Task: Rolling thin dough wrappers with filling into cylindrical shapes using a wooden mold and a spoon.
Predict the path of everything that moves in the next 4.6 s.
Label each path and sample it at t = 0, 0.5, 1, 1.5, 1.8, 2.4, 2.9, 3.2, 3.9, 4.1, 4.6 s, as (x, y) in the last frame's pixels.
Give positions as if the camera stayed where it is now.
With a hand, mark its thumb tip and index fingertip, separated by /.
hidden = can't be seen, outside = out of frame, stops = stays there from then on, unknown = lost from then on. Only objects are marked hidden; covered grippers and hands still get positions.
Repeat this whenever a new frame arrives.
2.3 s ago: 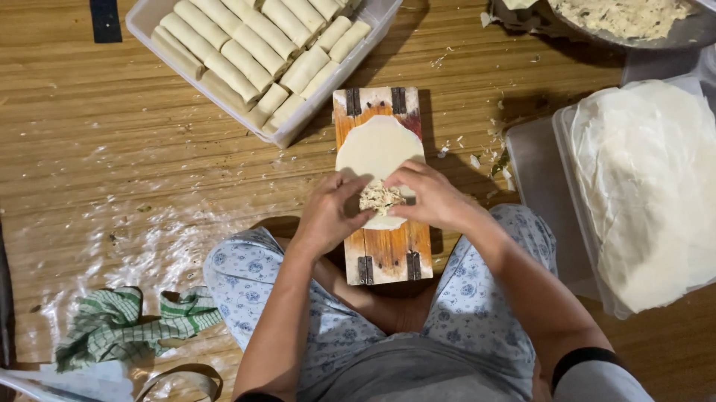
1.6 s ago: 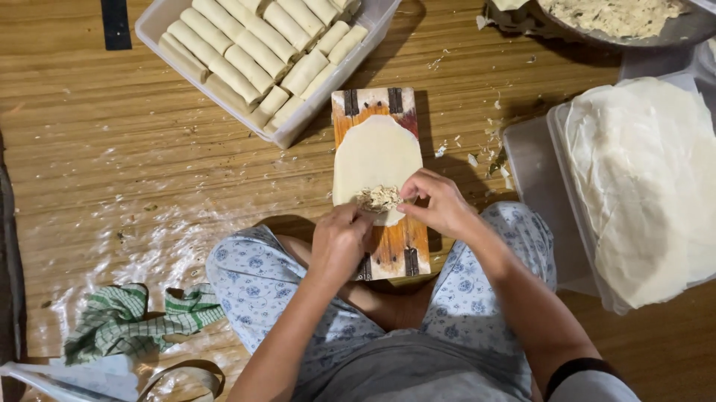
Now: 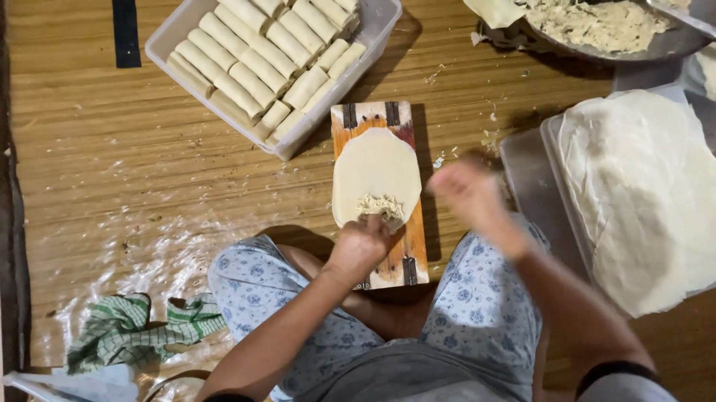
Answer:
thin dough wrapper: (377, 179) (377, 173) (378, 169) (377, 171) (378, 170) (368, 177) (359, 179) (366, 179) stops
left hand: (374, 230)/(377, 227) (370, 222)/(365, 208) (365, 195)/(364, 192) (400, 234)/(394, 197) (403, 236)/(393, 198) (399, 231)/(398, 205) (378, 230)/(386, 197) (396, 231)/(383, 200) (343, 222)/(339, 220) (340, 218)/(335, 218) (369, 222)/(368, 218)
right hand: (444, 180)/(439, 175) (395, 207)/(392, 206) (395, 195)/(395, 187) (395, 198)/(394, 189) (397, 198)/(396, 193) (404, 262)/(415, 236) (388, 268)/(411, 229) (408, 270)/(421, 229) (355, 218)/(357, 219) (355, 220)/(357, 222) (360, 180)/(364, 159)

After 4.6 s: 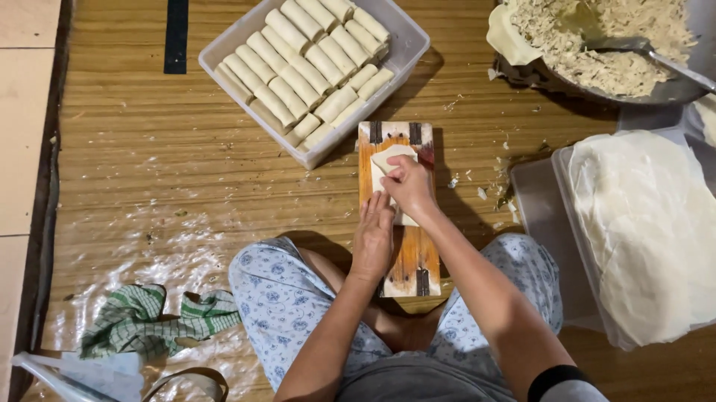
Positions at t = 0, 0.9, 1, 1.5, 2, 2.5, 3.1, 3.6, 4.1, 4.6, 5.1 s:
thin dough wrapper: (389, 184) (385, 185) (388, 185) (401, 188) (395, 179) (391, 180) (393, 181) (398, 177) (396, 166) (396, 162) (395, 151)
left hand: (390, 218)/(390, 214) (406, 221)/(393, 200) (406, 220)/(392, 198) (412, 224)/(399, 210) (381, 202)/(382, 191) (376, 184)/(376, 176) (374, 187)/(374, 155) (395, 223)/(392, 208) (385, 185)/(389, 177) (385, 180)/(383, 169) (385, 170)/(386, 149)
right hand: (383, 183)/(387, 164) (379, 162)/(380, 163) (386, 158)/(385, 159) (413, 168)/(413, 166) (398, 181)/(398, 176) (394, 182)/(399, 185) (395, 183)/(396, 184) (408, 221)/(412, 204) (411, 185)/(412, 181) (409, 181)/(412, 172) (403, 167)/(409, 150)

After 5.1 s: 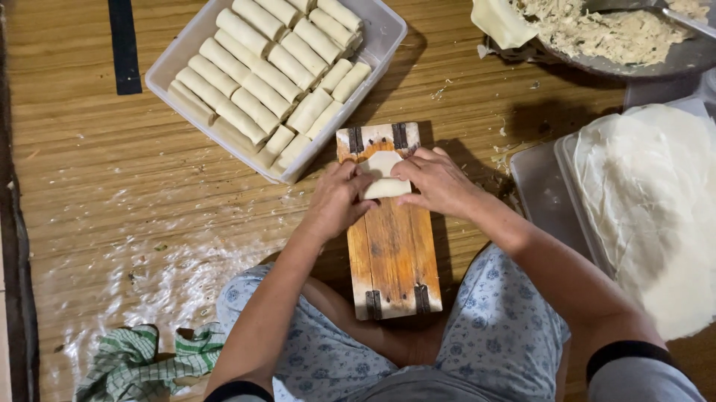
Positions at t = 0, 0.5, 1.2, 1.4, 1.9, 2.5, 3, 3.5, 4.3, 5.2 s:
thin dough wrapper: (385, 181) (384, 167) (390, 139) (387, 178) (384, 265) (391, 256) (398, 252) (397, 241) (227, 52) (219, 38)
left hand: (375, 205)/(373, 181) (376, 182)/(370, 161) (373, 152)/(375, 125) (367, 184)/(376, 173) (373, 281)/(369, 268) (380, 276)/(369, 257) (385, 268)/(363, 236) (408, 270)/(399, 259) (225, 39)/(222, 59) (412, 89)/(404, 53)
right hand: (396, 199)/(401, 178) (394, 173)/(400, 159) (392, 155)/(390, 130) (405, 186)/(395, 171) (400, 282)/(390, 264) (393, 280)/(392, 256) (402, 272)/(399, 254) (416, 262)/(410, 246) (427, 232)/(425, 211) (474, 223)/(470, 210)

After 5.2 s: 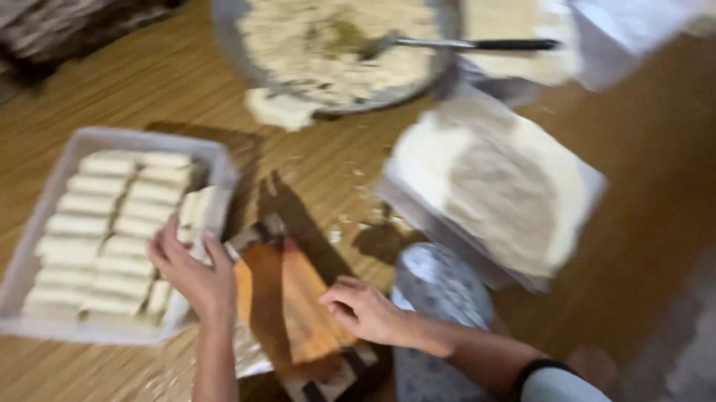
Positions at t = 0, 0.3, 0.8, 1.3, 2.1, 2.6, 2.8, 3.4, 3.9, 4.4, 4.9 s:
thin dough wrapper: hidden (527, 215) (545, 236) (533, 232) (526, 224) (527, 223) (534, 222) (682, 272) (483, 216) (245, 341) outside
left hand: (205, 239)/(173, 221) (448, 292)/(448, 276) (513, 346)/(514, 322) (519, 353)/(521, 332) (514, 352)/(516, 331) (514, 354)/(514, 331) (512, 351)/(512, 331) (534, 368)/(538, 342) (538, 380)/(506, 358) outside outside
right hand: (337, 310)/(324, 303) (480, 252)/(473, 238) (485, 223)/(503, 219) (492, 220)/(505, 219) (517, 210)/(515, 190) (541, 202)/(543, 204) (570, 209)/(576, 213) outside (593, 262)/(601, 270) outside outside

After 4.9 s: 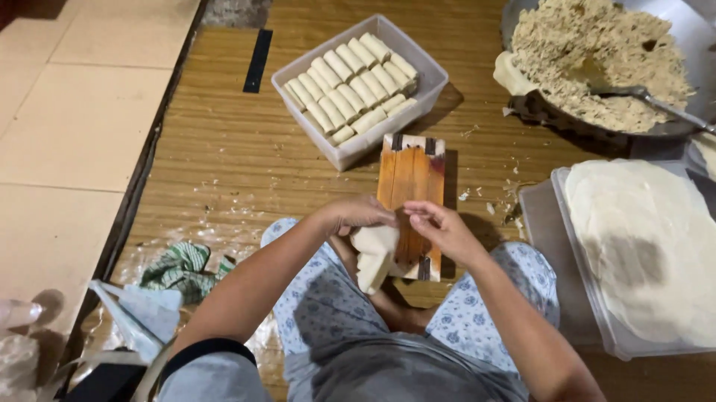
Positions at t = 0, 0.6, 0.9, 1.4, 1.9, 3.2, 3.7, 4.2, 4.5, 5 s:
thin dough wrapper: (375, 252) (407, 250) (414, 226) (417, 231) (408, 154) (413, 205) stops
portion of shredded filling: hidden hidden hidden hidden hidden hidden hidden (594, 72) (485, 101) (399, 183)
left hand: (398, 223)/(392, 227) (390, 236)/(385, 238) (401, 216)/(395, 210) (390, 196)/(386, 195) (384, 147)/(387, 141) (387, 181)/(389, 179) unknown
right hand: (411, 220)/(404, 206) (436, 234)/(433, 231) (457, 217)/(454, 207) (452, 196)/(446, 183) (435, 152)/(430, 143) (646, 80)/(649, 85) (630, 94)/(633, 92) (598, 68)/(598, 63) (496, 105)/(498, 96) (408, 183)/(403, 172)

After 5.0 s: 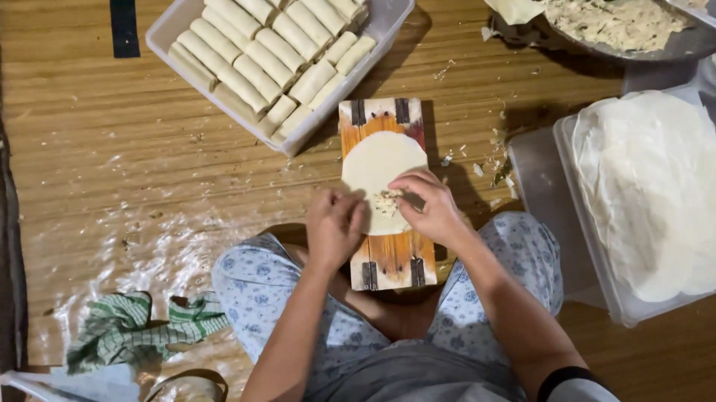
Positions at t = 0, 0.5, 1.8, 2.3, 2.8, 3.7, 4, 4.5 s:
left hand: (361, 205)/(361, 198) (373, 203)/(375, 196) (382, 205)/(382, 202) (384, 196)/(384, 196) (382, 212)/(379, 186) (380, 216)/(386, 197) (377, 218)/(383, 192) (398, 219)/(391, 193)
right hand: (397, 199)/(390, 187) (408, 196)/(403, 182) (431, 186)/(423, 182) (500, 141)/(494, 140) (408, 213)/(402, 197) (406, 214)/(402, 198) (415, 213)/(412, 190) (408, 215)/(402, 201)

